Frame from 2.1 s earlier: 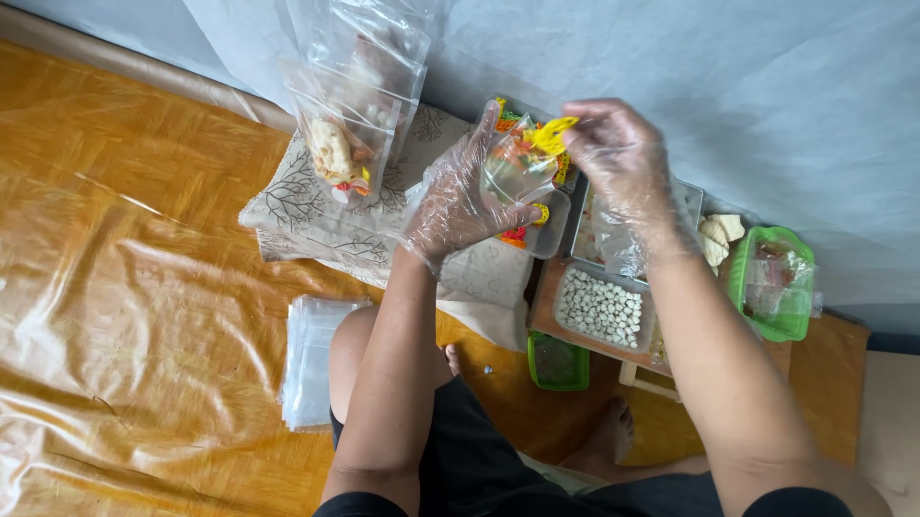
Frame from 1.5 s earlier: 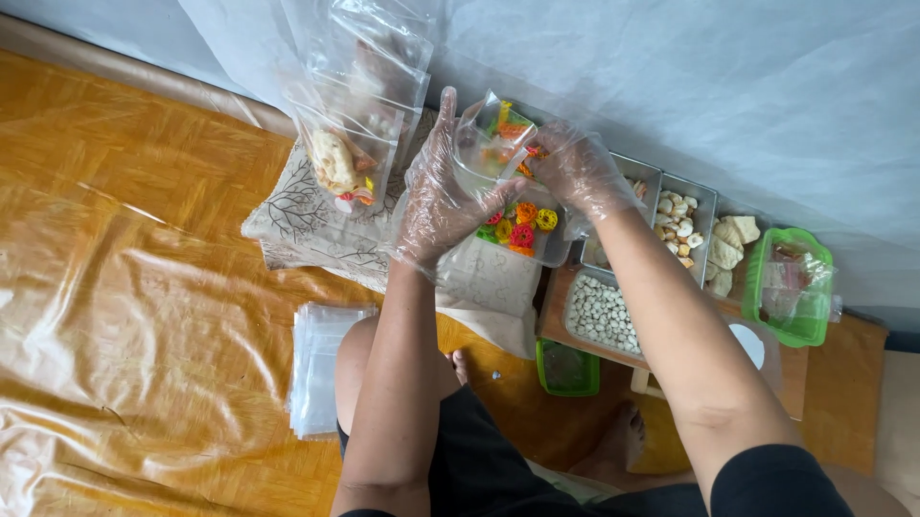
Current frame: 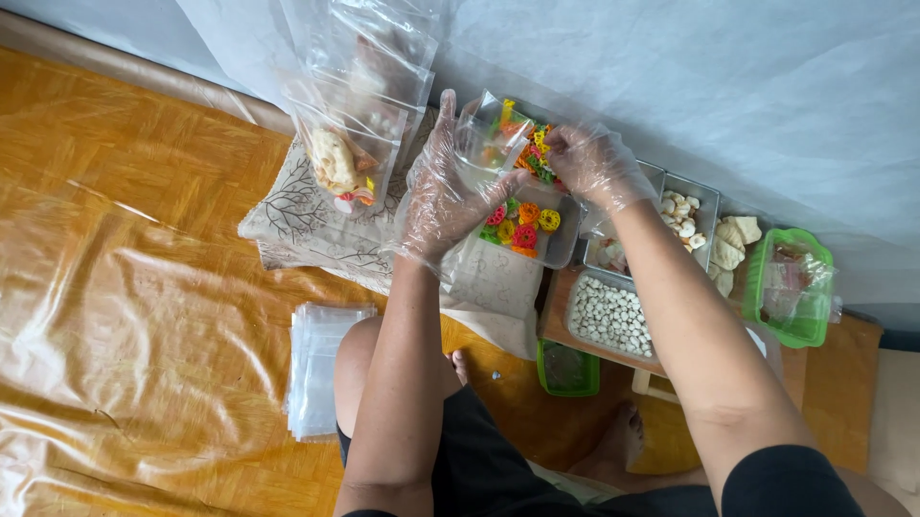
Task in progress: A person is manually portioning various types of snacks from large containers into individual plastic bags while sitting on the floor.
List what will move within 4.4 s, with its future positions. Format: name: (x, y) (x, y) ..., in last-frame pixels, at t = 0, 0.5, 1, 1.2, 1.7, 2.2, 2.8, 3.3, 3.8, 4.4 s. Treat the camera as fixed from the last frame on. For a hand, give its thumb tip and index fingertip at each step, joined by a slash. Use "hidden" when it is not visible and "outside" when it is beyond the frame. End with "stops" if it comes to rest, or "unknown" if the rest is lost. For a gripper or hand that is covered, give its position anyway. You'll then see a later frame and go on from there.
clear plastic snack bag: (489, 151) (486, 146) (485, 163) (490, 167) (510, 168) (496, 158) (483, 166) (480, 166) stops
white twisted cracker stick: hidden hidden hidden (554, 83) (545, 156) hidden hidden hidden hidden hidden
left hand: (525, 183)/(451, 94) (526, 178)/(451, 94) (524, 182)/(457, 97) (527, 191)/(464, 97) (540, 206)/(484, 101) (533, 187)/(464, 91) (528, 178)/(459, 88) (512, 179)/(465, 89) stops
right hand: (555, 153)/(552, 144) (509, 166)/(530, 134) (533, 132)/(541, 128) (570, 95)/(573, 87) (570, 91)/(562, 94) (590, 147)/(581, 138) (553, 139)/(549, 124) (551, 145)/(549, 132) (544, 180)/(548, 155) (547, 121)/(548, 125)

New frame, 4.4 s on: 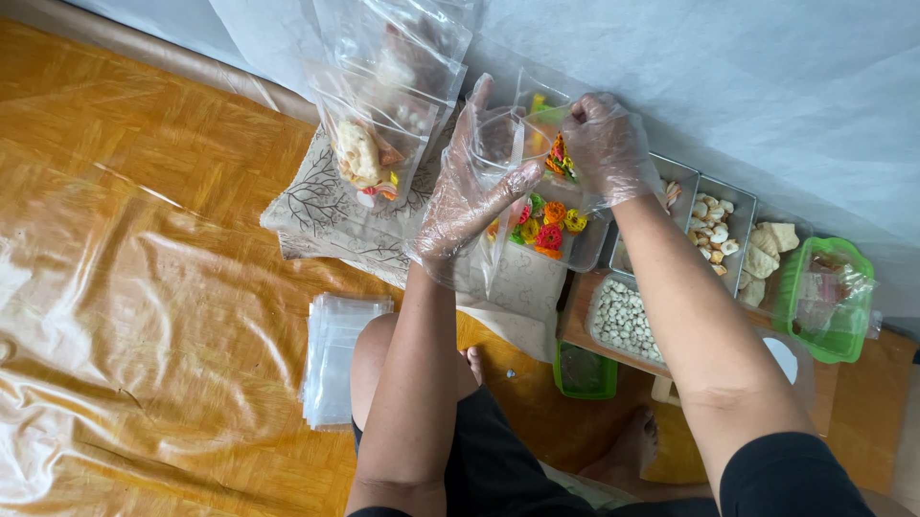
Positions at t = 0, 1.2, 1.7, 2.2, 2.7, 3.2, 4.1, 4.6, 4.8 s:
clear plastic snack bag: (503, 167) (516, 179) (505, 171) (547, 197) (603, 223) (622, 238) (650, 261) (716, 313) (723, 326)
bunch of red and yellow crackers: hidden hidden (583, 149) (609, 149) hidden hidden hidden hidden hidden
handful of pale round chips: hidden hidden hidden hidden hidden hidden (684, 228) (817, 307) (803, 325)
left hand: (540, 178)/(492, 85) (555, 193)/(510, 89) (544, 186)/(511, 84) (579, 230)/(566, 124) (631, 266)/(627, 154) (649, 281)/(646, 171) (685, 306)/(671, 185) (732, 376)/(742, 255) (751, 382)/(759, 263)
right hand: (575, 118)/(576, 121) (566, 165)/(581, 166) (590, 145)/(588, 143) (627, 130)/(635, 126) (658, 218)/(671, 203) (619, 237)/(628, 231) (693, 212)/(688, 216) (824, 280)/(812, 275) (792, 305)/(788, 304)

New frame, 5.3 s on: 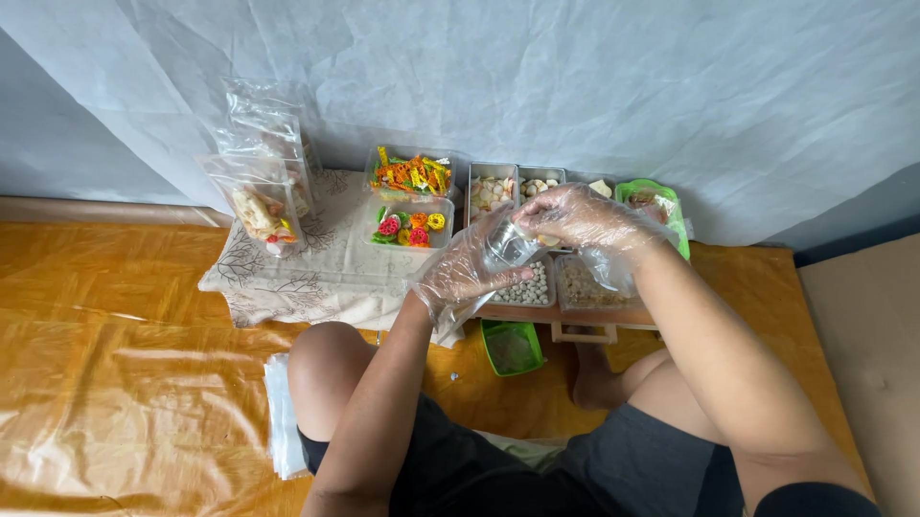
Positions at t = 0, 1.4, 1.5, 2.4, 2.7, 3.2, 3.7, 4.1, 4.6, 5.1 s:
clear plastic snack bag: (502, 251) (488, 235) (487, 234) (483, 233) (486, 224) (473, 211) (467, 212) stops
handful of pale round chips: (540, 234) (521, 206) (522, 203) (515, 208) (505, 203) hidden hidden hidden hidden hidden
left hand: (525, 283)/(510, 208) (510, 253)/(500, 204) (509, 257)/(499, 204) (510, 261)/(495, 196) (501, 246)/(491, 194) (495, 237)/(467, 179) (488, 241)/(456, 175) (487, 236)/(451, 175) (498, 239)/(459, 177) (487, 242)/(448, 173)
right hand: (524, 219)/(524, 222) (521, 198)/(500, 200) (523, 200)/(499, 199) (517, 209)/(500, 202) (513, 208)/(499, 203) (507, 194)/(509, 183) (493, 217)/(490, 215) (506, 220)/(502, 219) (501, 177)/(493, 165) (511, 234)/(499, 233)

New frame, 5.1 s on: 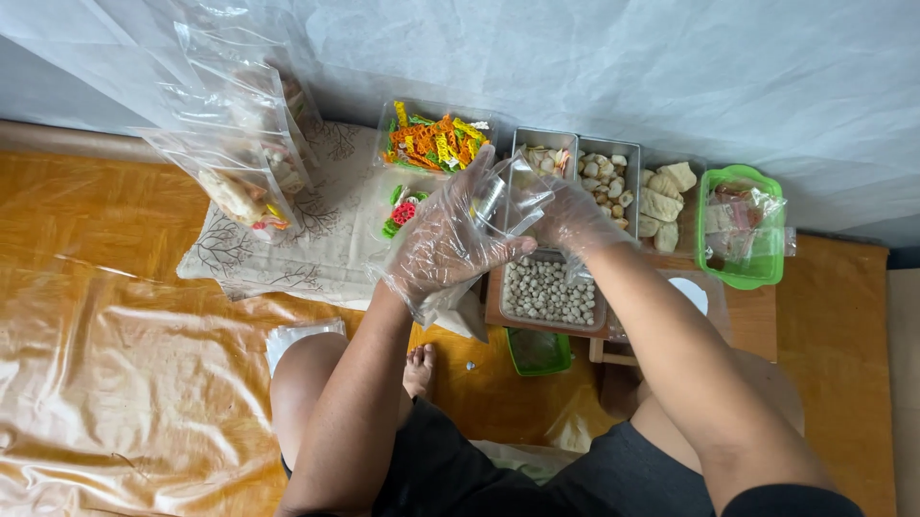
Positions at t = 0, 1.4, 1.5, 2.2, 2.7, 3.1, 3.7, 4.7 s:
clear plastic snack bag: (502, 205) (503, 207) (506, 209) (506, 203) (462, 209) (460, 207) (467, 213) (506, 225)
pale round chip: hidden (543, 181) (527, 191) hidden hidden hidden hidden hidden
left hand: (527, 254)/(485, 147) (534, 250)/(491, 147) (540, 250)/(499, 143) (535, 245)/(488, 141) (495, 242)/(473, 132) (493, 242)/(470, 133) (504, 244)/(478, 144) (536, 259)/(515, 162)
right hand: (552, 209)/(537, 206) (557, 169)/(552, 156) (550, 192)/(543, 181) (546, 172)/(549, 166) (515, 198)/(519, 211) (507, 202)/(492, 190) (534, 168)/(546, 176) (541, 185)/(530, 191)

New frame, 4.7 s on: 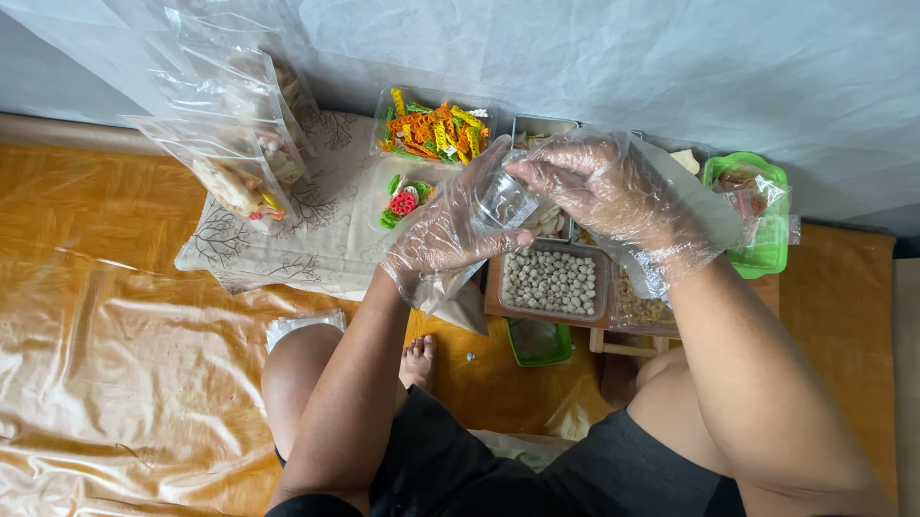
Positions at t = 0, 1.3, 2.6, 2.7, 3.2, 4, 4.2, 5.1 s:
clear plastic snack bag: (496, 208) (500, 209) (512, 225) (512, 226) (515, 226) (549, 232) (563, 251) (596, 246)
handful of small white and brown dumplings: hidden hidden hidden hidden (587, 211) (632, 198) (632, 226) hidden
left hand: (526, 243)/(505, 146) (538, 239)/(504, 136) (542, 262)/(515, 160) (547, 260)/(518, 159) (545, 264)/(518, 162) (600, 269)/(550, 165) (596, 303)/(578, 187) (612, 299)/(593, 173)
right hand: (530, 165)/(519, 172) (606, 210)/(614, 204) (591, 227)/(589, 212) (590, 229)/(589, 215) (585, 223)/(587, 215) (624, 201)/(618, 175) (617, 246)/(612, 219) (697, 208)/(699, 194)

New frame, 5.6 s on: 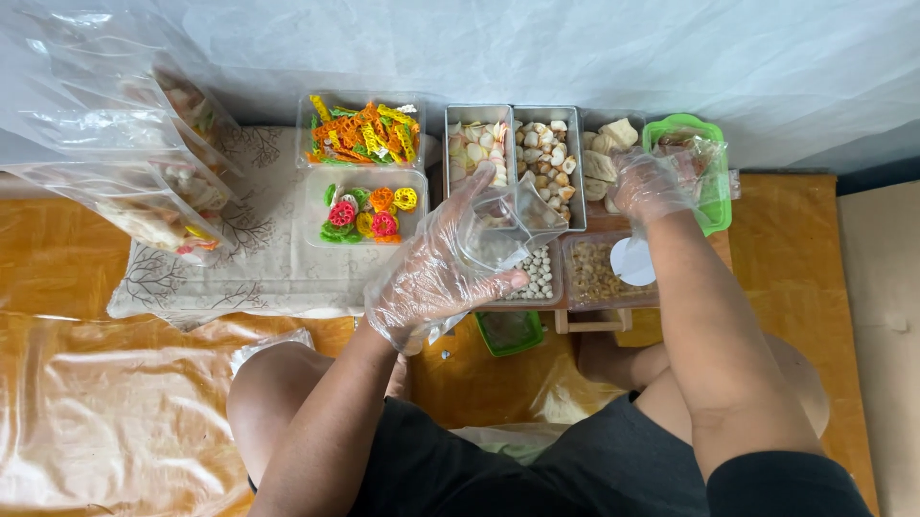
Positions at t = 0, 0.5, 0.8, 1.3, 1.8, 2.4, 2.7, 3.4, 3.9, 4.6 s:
clear plastic snack bag: (500, 234) (489, 240) (481, 238) (504, 242) (512, 273) (496, 257) (478, 253) (424, 270) (351, 261) (228, 207)
large oblong cream cracker: (599, 167) (599, 165) (614, 149) (616, 160) (553, 256) (497, 248) (477, 233) (421, 284) (355, 275) hidden
left hand: (529, 285)/(489, 165) (521, 291)/(485, 168) (506, 287)/(472, 169) (525, 295)/(503, 173) (527, 319)/(530, 193) (528, 321)/(499, 172) (519, 331)/(458, 167) (388, 269)/(420, 169) (378, 320)/(322, 158) (297, 212)/(113, 87)
right hand: (604, 186)/(612, 156) (612, 177)/(615, 168) (617, 157)/(629, 150) (648, 169)/(652, 115) (573, 263)/(568, 221) (571, 273)/(547, 267) (567, 280)/(532, 282) (496, 270)/(470, 261) (421, 266)/(388, 255) (442, 224)/(423, 210)

